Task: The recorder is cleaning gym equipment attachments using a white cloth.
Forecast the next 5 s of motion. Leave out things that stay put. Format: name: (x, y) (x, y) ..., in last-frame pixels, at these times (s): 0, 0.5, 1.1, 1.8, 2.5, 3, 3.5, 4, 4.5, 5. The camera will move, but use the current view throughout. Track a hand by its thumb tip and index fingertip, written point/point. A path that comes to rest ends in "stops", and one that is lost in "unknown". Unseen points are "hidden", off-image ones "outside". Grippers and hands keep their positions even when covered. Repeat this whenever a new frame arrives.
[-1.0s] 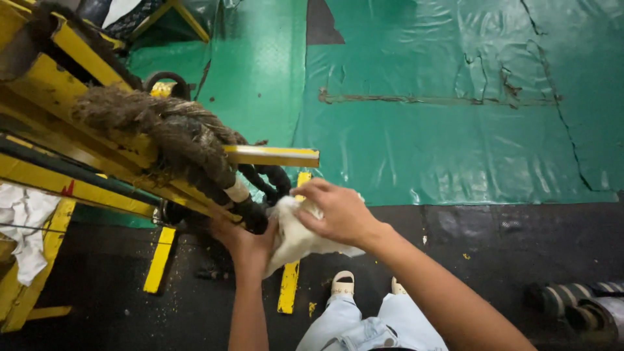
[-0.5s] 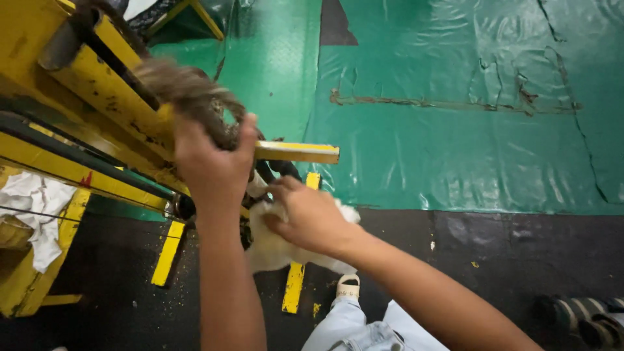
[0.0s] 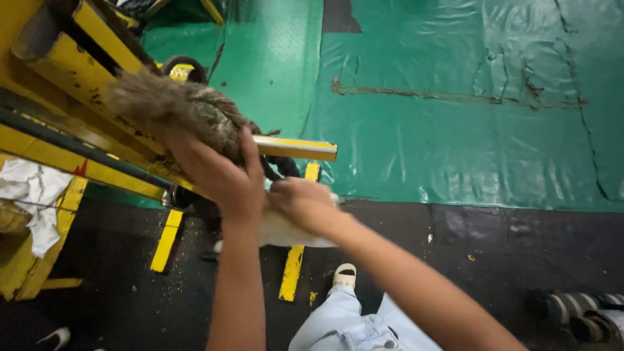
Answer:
white cloth: (288, 226) (363, 190) (434, 231) (623, 277) outside outside (577, 250) (589, 221) (606, 310) outside
frayed brown rope attachment: (195, 117) (168, 132) hidden hidden hidden hidden hidden hidden hidden hidden
left hand: (247, 136)/(183, 129) (279, 229)/(255, 243) (412, 223)/(417, 232) outside/(616, 206) outside (584, 163)/(567, 162) (520, 149)/(512, 158) (602, 168)/(614, 152) (544, 214)/(552, 206) outside
right hand: (274, 199)/(277, 191) (375, 194)/(382, 180) (466, 239)/(461, 229) outside outside outside outside outside outside outside

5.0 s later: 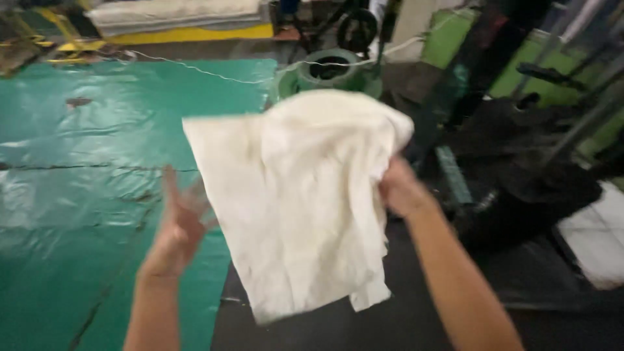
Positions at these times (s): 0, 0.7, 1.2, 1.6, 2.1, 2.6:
white cloth: (302, 200) (344, 262) (327, 261) (296, 248) (219, 214) (173, 153)
left hand: (214, 234)/(220, 193) (305, 261)/(302, 247) (296, 246)/(281, 228) (254, 240)/(256, 226) (163, 195)/(160, 202) (111, 135)/(124, 142)
right hand: (366, 179)/(360, 161) (373, 260)/(378, 250) (370, 259)/(370, 257) (333, 263)/(340, 253) (267, 195)/(280, 189) (209, 120)/(211, 125)

